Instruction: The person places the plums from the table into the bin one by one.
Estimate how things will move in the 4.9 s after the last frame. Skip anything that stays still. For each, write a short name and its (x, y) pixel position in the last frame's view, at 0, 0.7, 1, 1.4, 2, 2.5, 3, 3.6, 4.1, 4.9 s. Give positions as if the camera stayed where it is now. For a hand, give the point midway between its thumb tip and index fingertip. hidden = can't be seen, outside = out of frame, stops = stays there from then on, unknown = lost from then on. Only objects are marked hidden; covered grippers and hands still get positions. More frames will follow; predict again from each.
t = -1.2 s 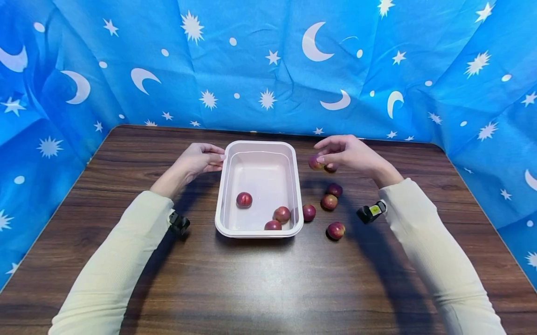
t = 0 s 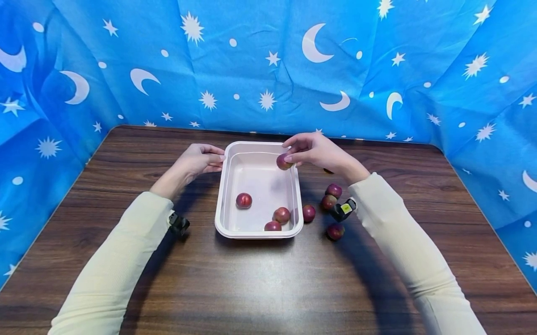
red and yellow plum: (284, 162) (239, 179) stops
right hand: (280, 153) (281, 155) (287, 153) (300, 154) (319, 161) (332, 171) (341, 185) (344, 203) (342, 214) (334, 223)

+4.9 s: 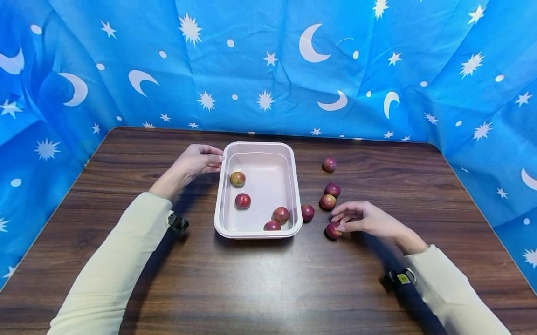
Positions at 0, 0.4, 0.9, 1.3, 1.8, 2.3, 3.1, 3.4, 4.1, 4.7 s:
red plum: (333, 231) (333, 231) (334, 231) (335, 229) (339, 220) (338, 204) (334, 178) (329, 172) (320, 164) (309, 158)
right hand: (333, 222) (332, 224) (333, 224) (334, 223) (338, 214) (338, 198) (334, 172) (329, 166) (319, 156) (307, 149)

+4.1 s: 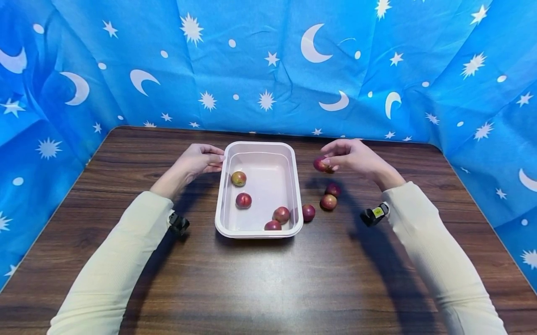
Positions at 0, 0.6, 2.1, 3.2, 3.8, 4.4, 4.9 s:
red plum: (321, 164) (311, 158) (279, 199) stops
right hand: (320, 156) (308, 150) (283, 153) (314, 156) (336, 161) (341, 173) (337, 181)

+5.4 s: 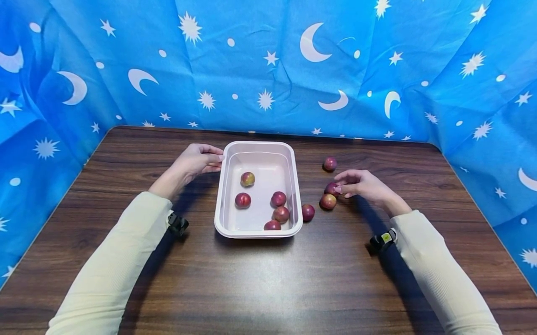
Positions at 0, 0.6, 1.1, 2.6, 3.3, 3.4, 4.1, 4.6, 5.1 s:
dark purple-red plum: (333, 189) (333, 189) (333, 188) (332, 169) (320, 161) (318, 160) (303, 156) (292, 161) (287, 163)
right hand: (333, 185) (332, 186) (334, 185) (332, 165) (319, 155) (317, 154) (300, 151) (290, 154) (285, 156)

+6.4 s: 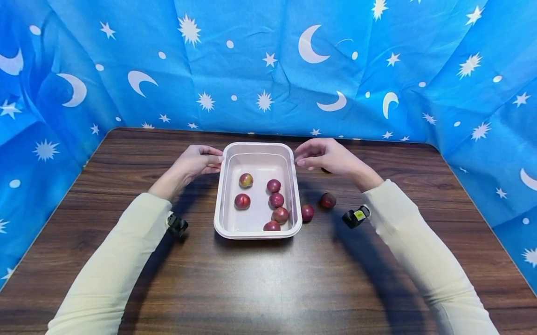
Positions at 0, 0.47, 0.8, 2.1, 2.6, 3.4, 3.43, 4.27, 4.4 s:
red-orange plum: (327, 201) (327, 201) (327, 201) (327, 201) (327, 201) (327, 201) (327, 201) (329, 193) (329, 189)
right hand: (294, 157) (307, 158) (316, 162) (328, 189) (327, 194) (327, 195) (327, 195) (328, 186) (328, 182)

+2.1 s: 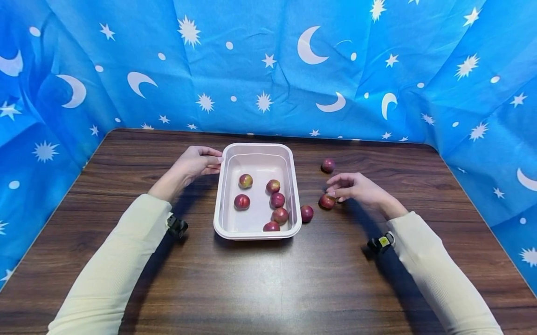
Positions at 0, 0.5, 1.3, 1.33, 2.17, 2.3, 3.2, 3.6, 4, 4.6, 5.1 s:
red-orange plum: (326, 201) (327, 201) (327, 201) (327, 201) (329, 193) (329, 189) (318, 170) (308, 165) (298, 164) (288, 164) (279, 169)
right hand: (328, 189) (326, 194) (327, 196) (327, 196) (327, 186) (327, 183) (315, 163) (304, 158) (294, 156) (284, 155) (276, 162)

